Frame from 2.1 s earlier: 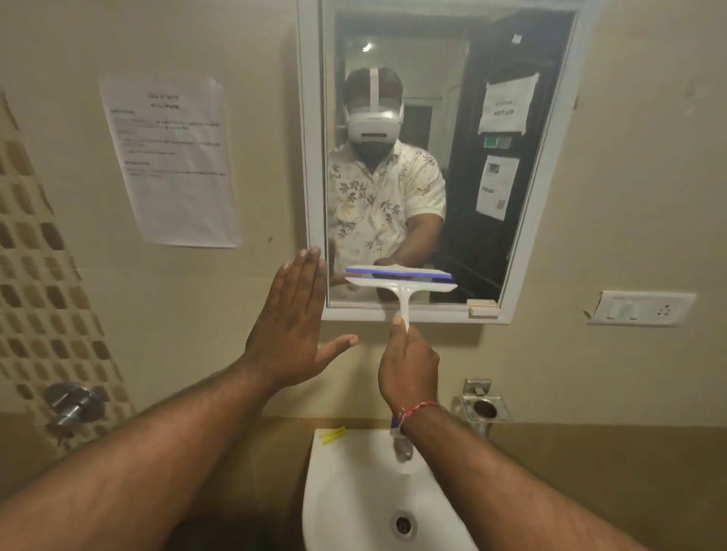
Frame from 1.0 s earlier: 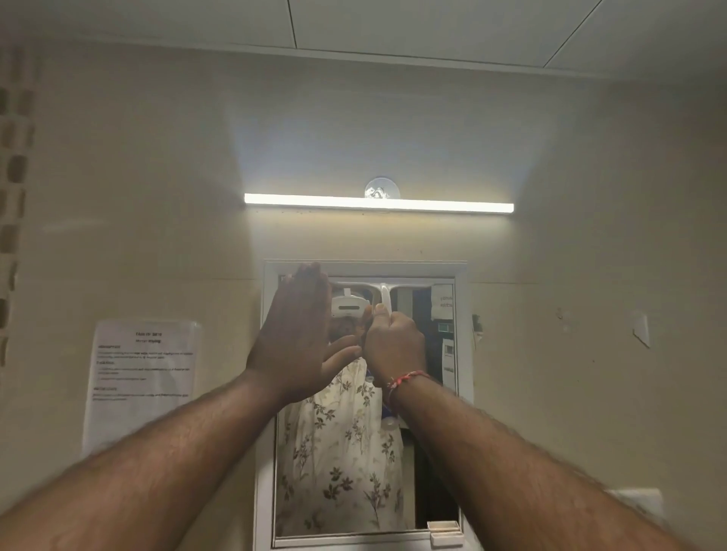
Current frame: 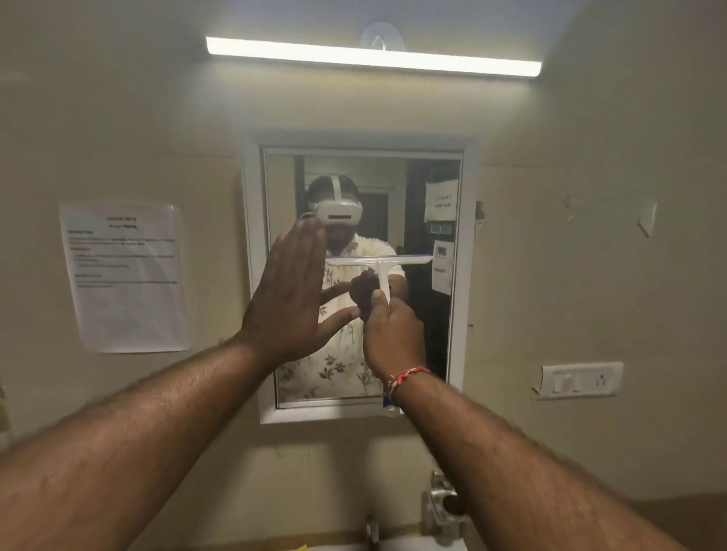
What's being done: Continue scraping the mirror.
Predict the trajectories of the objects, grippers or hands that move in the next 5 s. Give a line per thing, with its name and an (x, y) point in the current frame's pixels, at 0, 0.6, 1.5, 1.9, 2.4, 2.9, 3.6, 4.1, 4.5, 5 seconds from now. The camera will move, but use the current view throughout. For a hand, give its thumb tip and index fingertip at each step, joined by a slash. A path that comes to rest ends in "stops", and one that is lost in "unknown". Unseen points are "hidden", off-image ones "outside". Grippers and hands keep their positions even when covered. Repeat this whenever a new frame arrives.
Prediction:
white squeegee with blue blade: (383, 274) (381, 382) (397, 330) (419, 180) (414, 171) (414, 173) (410, 275) (406, 364) (407, 395) (406, 416)
left hand: (355, 304)/(318, 231) (352, 395)/(317, 324) (349, 389)/(315, 316) (370, 280)/(334, 207) (369, 241)/(336, 169) (365, 246)/(332, 175) (362, 305)/(326, 233) (368, 388)/(332, 319) (369, 424)/(335, 355) (363, 442)/(327, 371)
right hand: (382, 290)/(370, 310) (383, 407)/(371, 425) (398, 353)/(381, 375) (419, 192)/(402, 222) (416, 179)/(400, 204) (415, 180)/(400, 210) (412, 291)/(395, 316) (410, 385)/(396, 399) (410, 419)/(397, 437) (410, 438)/(399, 462)

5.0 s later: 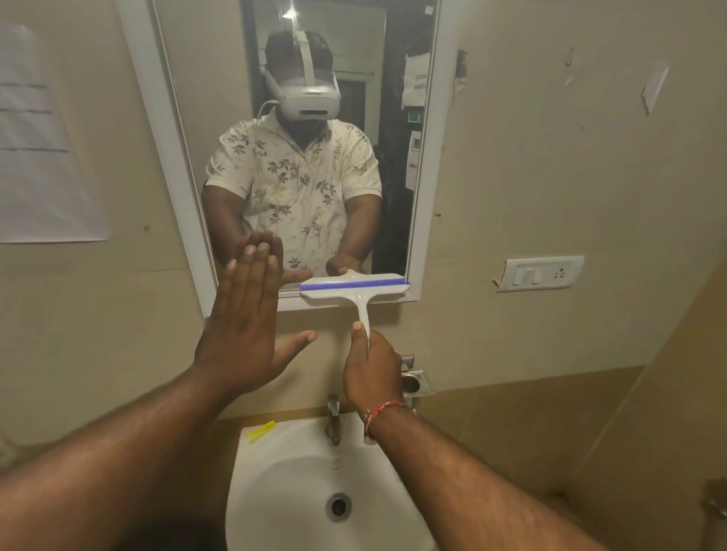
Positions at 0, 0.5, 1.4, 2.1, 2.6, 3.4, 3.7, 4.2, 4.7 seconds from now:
white squeegee with blue blade: (360, 302) (315, 217) (171, 22) (178, 22) (172, 22) (357, 40) (422, 49) (436, 56) (394, 16)
left hand: (312, 328)/(270, 256) (274, 273)/(216, 192) (184, 119)/outside (201, 120)/outside (201, 106)/outside (303, 116)/outside (331, 118)/outside (323, 138)/outside (307, 126)/outside
right hand: (363, 323)/(351, 345) (322, 250)/(325, 281) (173, 22)/(238, 61) (182, 26)/(252, 65) (184, 22)/(253, 65) (373, 44)/(400, 69) (443, 50)/(490, 89) (459, 57)/(494, 101) (404, 35)/(397, 88)

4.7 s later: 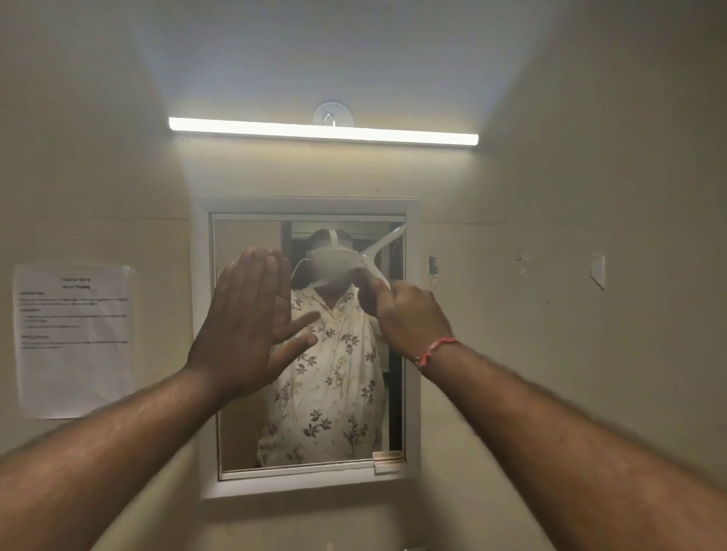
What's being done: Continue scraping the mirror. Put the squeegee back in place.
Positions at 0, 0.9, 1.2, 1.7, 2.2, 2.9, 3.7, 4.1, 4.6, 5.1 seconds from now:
white squeegee with blue blade: (370, 262) (356, 361) (356, 430) (356, 469) (355, 483) (353, 399) (283, 268) (109, 320) outside outside
left hand: (308, 334)/(272, 258) (296, 400)/(261, 326) (296, 451)/(261, 376) (284, 512)/(250, 430) (281, 536)/(248, 449) (291, 472)/(250, 395) (220, 367)/(157, 279) (58, 436)/outside outside outside
right hand: (377, 275)/(377, 302) (357, 379)/(342, 406) (356, 454)/(343, 477) (358, 493)/(344, 527) (359, 504)/(342, 544) (357, 422)/(347, 447) (289, 284)/(277, 318) (121, 336)/(116, 377) outside outside

